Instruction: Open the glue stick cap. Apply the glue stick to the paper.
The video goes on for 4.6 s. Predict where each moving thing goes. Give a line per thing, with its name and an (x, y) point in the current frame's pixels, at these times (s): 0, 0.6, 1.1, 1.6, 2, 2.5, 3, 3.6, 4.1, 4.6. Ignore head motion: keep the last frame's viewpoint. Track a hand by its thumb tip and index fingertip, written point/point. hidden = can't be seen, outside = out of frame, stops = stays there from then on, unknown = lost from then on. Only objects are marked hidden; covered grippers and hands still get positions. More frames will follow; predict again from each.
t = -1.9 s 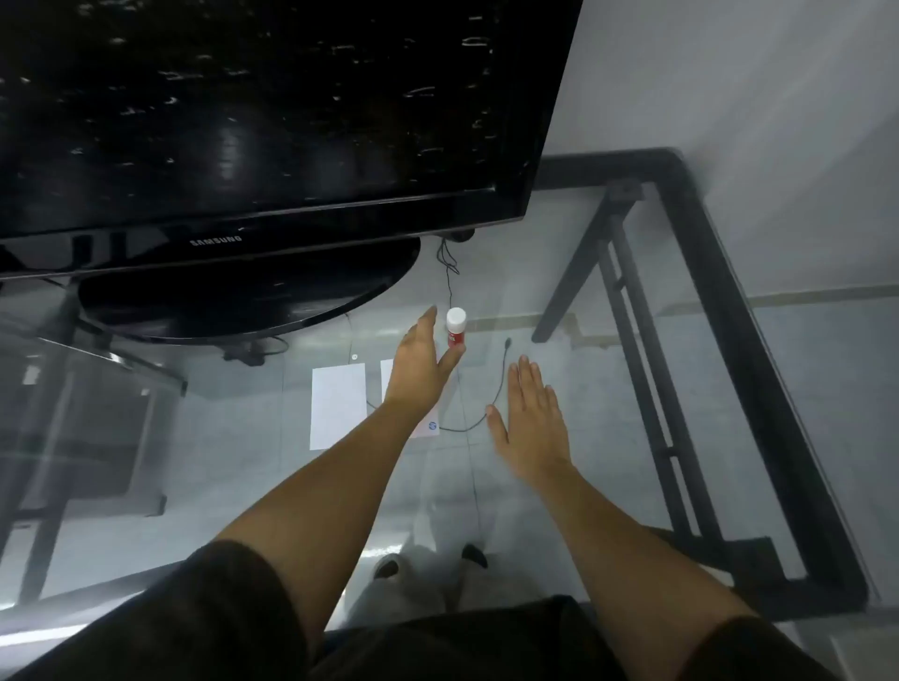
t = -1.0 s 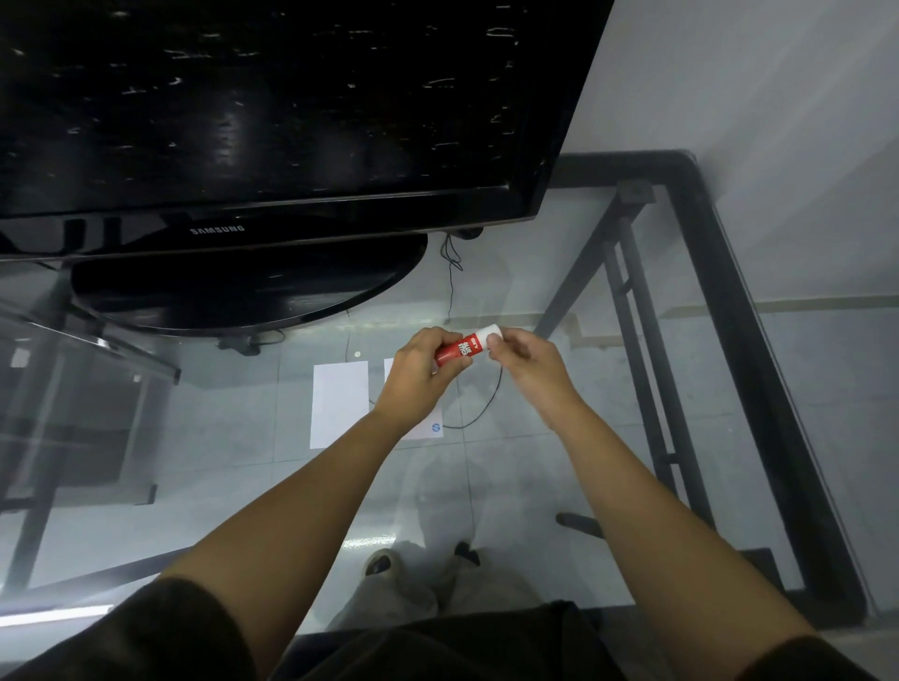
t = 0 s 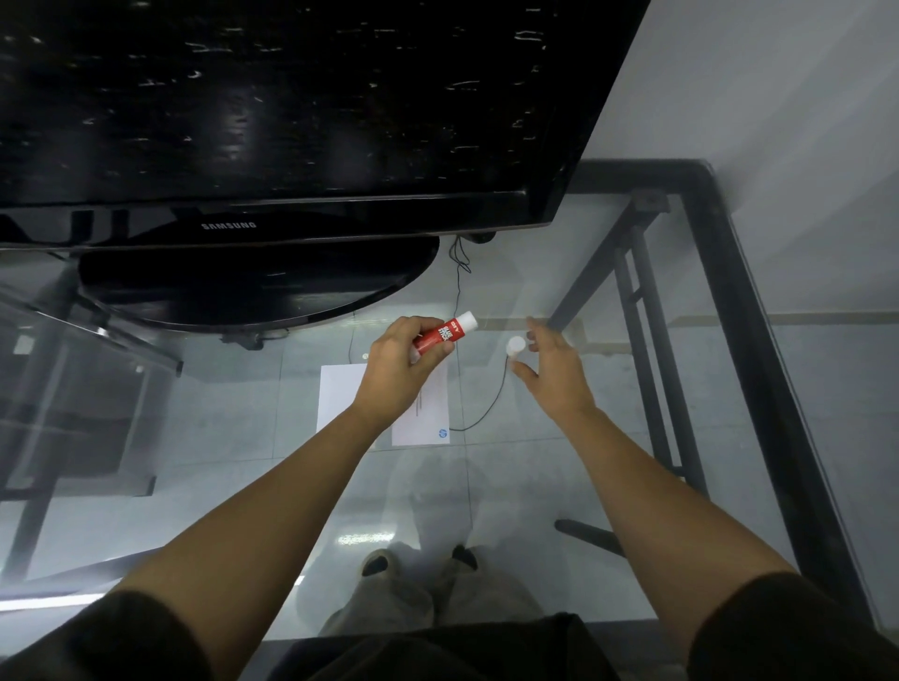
red and white glue stick: (441, 334) (472, 330) (484, 326) (483, 327) (480, 319) (474, 322) (475, 323) (453, 333) (376, 424) (366, 399)
left hand: (450, 343)/(439, 321) (434, 322)/(453, 334) (458, 341)/(462, 340) (472, 356)/(454, 347) (459, 344)/(446, 336) (455, 350)/(438, 328) (442, 341)/(441, 338) (442, 365)/(429, 332) (362, 427)/(366, 415) (383, 409)/(379, 398)
right hand: (512, 362)/(533, 320) (485, 314)/(464, 317) (502, 306)/(485, 317) (502, 306)/(482, 316) (506, 303)/(482, 308) (498, 305)/(474, 309) (496, 308)/(473, 312) (468, 320)/(445, 325) (429, 437)/(432, 392) (432, 437)/(440, 396)

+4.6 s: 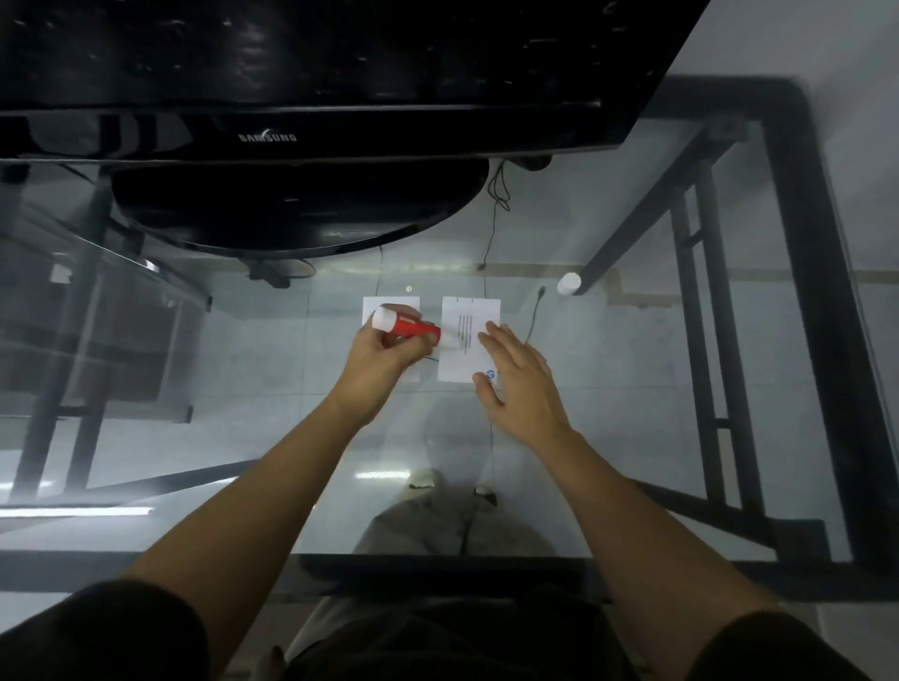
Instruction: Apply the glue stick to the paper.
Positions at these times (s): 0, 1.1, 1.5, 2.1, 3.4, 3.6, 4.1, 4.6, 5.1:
red and white glue stick: (413, 329) (448, 331) (449, 341) (459, 337) (478, 310) (482, 328) (469, 338) (439, 281) (493, 235)
left hand: (431, 340)/(426, 329) (460, 353)/(452, 338) (462, 360)/(458, 343) (467, 356)/(464, 340) (491, 335)/(486, 319) (491, 343)/(488, 326) (478, 356)/(474, 342) (443, 285)/(448, 278) (497, 261)/(491, 230)
right hand: (477, 372)/(485, 331) (476, 369)/(488, 324) (478, 368)/(495, 320) (479, 364)/(499, 316) (479, 364)/(516, 313) stops

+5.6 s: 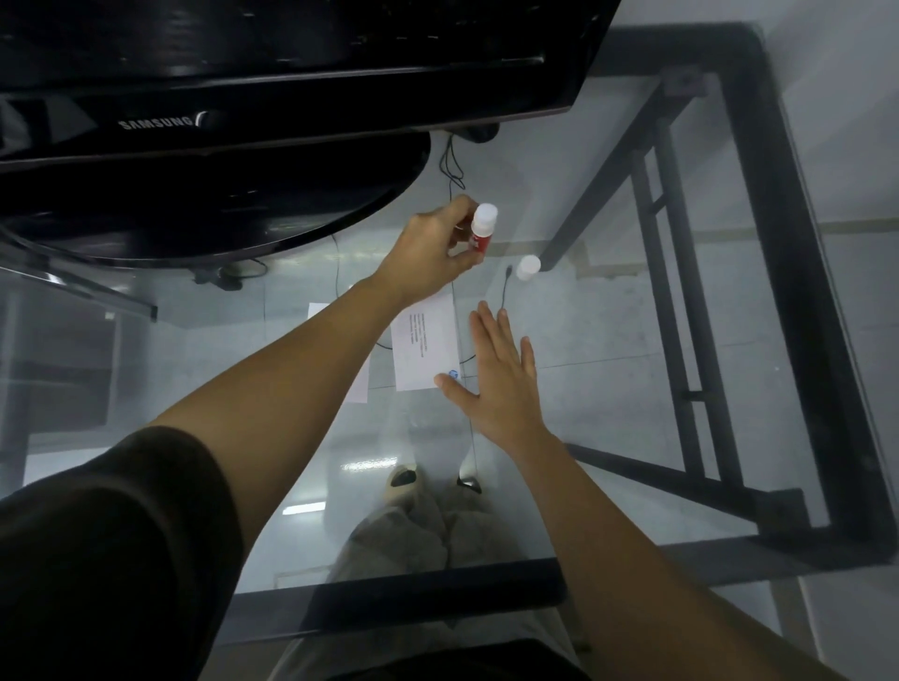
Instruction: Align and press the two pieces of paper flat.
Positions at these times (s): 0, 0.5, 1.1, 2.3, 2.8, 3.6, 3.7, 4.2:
white paper with print on one side: (424, 340) (424, 340) (424, 346) (503, 333) (461, 337) (413, 376) (414, 370) (420, 353)
blank white paper: (355, 379) (355, 379) (312, 358) (405, 356) (419, 310) (419, 310) (419, 310) hidden
left hand: (484, 261)/(478, 215) (404, 340)/(392, 290) (403, 340)/(401, 310) (383, 382)/(381, 362) (403, 340)/(414, 347) (385, 323)/(392, 336) (385, 320)/(389, 329) (385, 315)/(386, 329)
right hand: (436, 370)/(473, 309) (438, 370)/(472, 308) (438, 369)/(457, 318) (521, 340)/(530, 322) (464, 386)/(470, 371) (453, 321)/(454, 309) (450, 316)/(459, 302) (445, 303)/(461, 286)

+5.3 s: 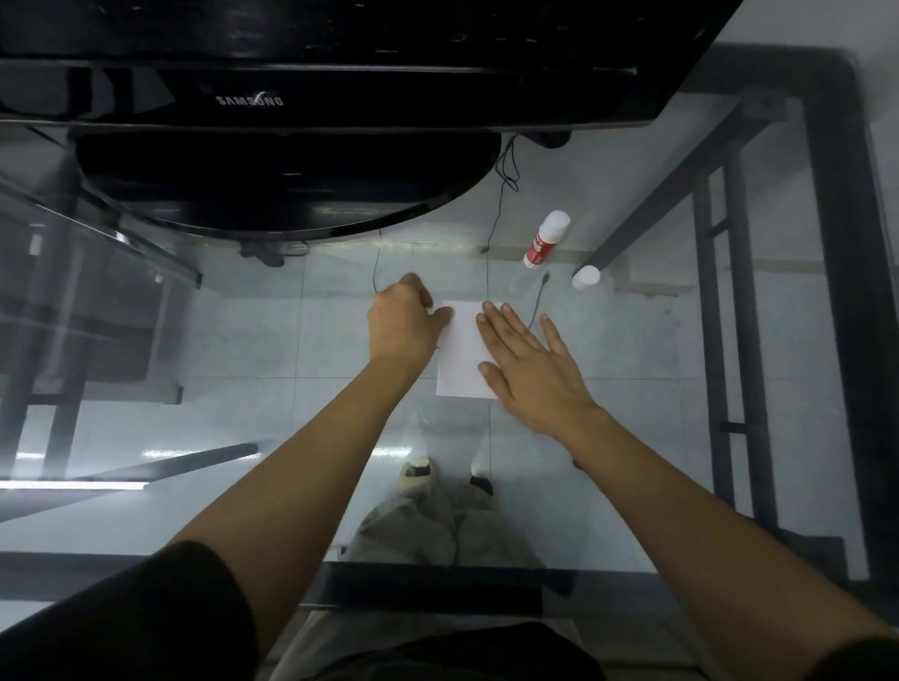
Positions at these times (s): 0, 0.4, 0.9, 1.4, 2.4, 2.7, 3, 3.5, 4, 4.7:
left hand: (443, 302)/(430, 303) (455, 418)/(457, 343) (454, 366)/(450, 320) (455, 362)/(447, 316) (455, 362)/(448, 316) (455, 362)/(448, 317) (460, 371)/(455, 321) (462, 346)/(473, 301) (461, 338)/(470, 294) (458, 364)/(456, 312)
right hand: (485, 359)/(487, 309) (482, 360)/(485, 308) (484, 358)/(487, 306) (487, 409)/(490, 358) (484, 359)/(492, 309) (494, 359)/(504, 304) (489, 382)/(506, 306) stops

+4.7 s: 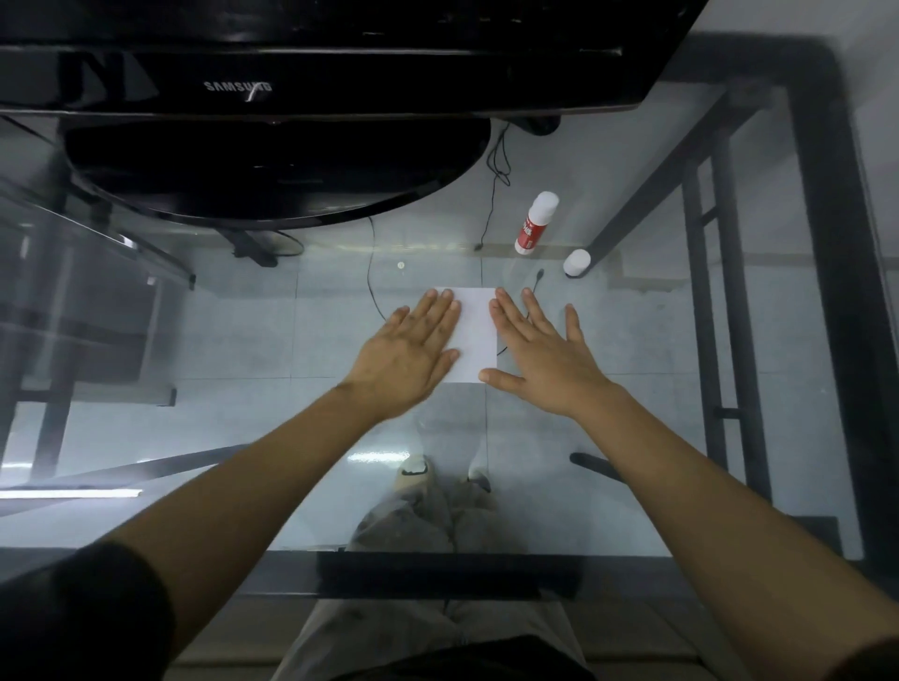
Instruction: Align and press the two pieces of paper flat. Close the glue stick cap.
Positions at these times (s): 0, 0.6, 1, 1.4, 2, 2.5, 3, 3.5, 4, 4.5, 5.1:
red and white glue stick: (535, 225) (535, 225) (535, 225) (526, 204) (462, 218) (532, 156) (542, 134) (524, 137) (495, 143) (514, 151) (455, 170)
left hand: (451, 349)/(448, 298) (454, 344)/(442, 291) (534, 245)/(519, 198) (534, 225)/(523, 212) (492, 250)/(442, 239) (463, 164)/(498, 204) (455, 130)/(498, 232) (441, 133)/(489, 250) (426, 163)/(410, 276) (454, 177)/(460, 212) (448, 211)/(416, 201)
right hand: (480, 367)/(497, 293) (489, 344)/(508, 291) (527, 350)/(547, 305) (529, 334)/(550, 291) (497, 165)/(468, 201) (605, 84)/(538, 93) (627, 61)/(560, 66) (617, 65)/(558, 58) (571, 83)/(512, 82) (576, 99)/(523, 107) (582, 252)/(596, 215)

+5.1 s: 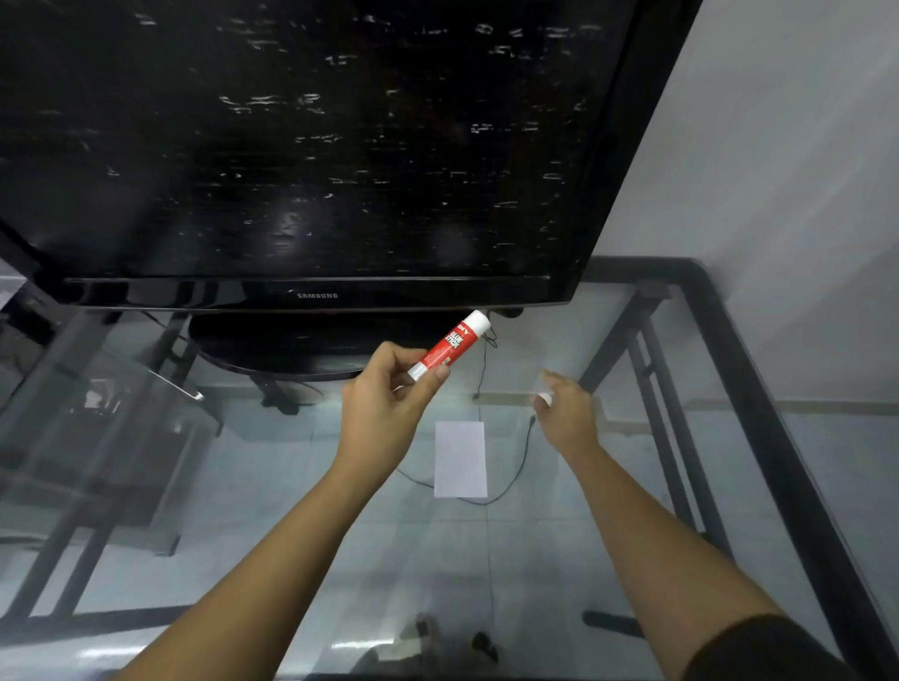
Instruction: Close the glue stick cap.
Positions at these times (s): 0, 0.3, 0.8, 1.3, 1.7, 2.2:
red and white glue stick: (448, 348) (440, 355) (465, 364) (472, 372) (482, 368) (512, 409)
white glue stick cap: (545, 399) (537, 402) (515, 340) (509, 351) (516, 350) (519, 395)
left hand: (445, 368)/(429, 363) (436, 372)/(419, 372) (462, 383)/(451, 375) (467, 392)/(457, 378) (469, 381)/(471, 365) (420, 440)/(407, 407)
right hand: (541, 393)/(549, 369) (546, 403)/(539, 385) (511, 352)/(512, 323) (513, 358)/(510, 326) (494, 362)/(490, 354) (504, 408)/(512, 400)

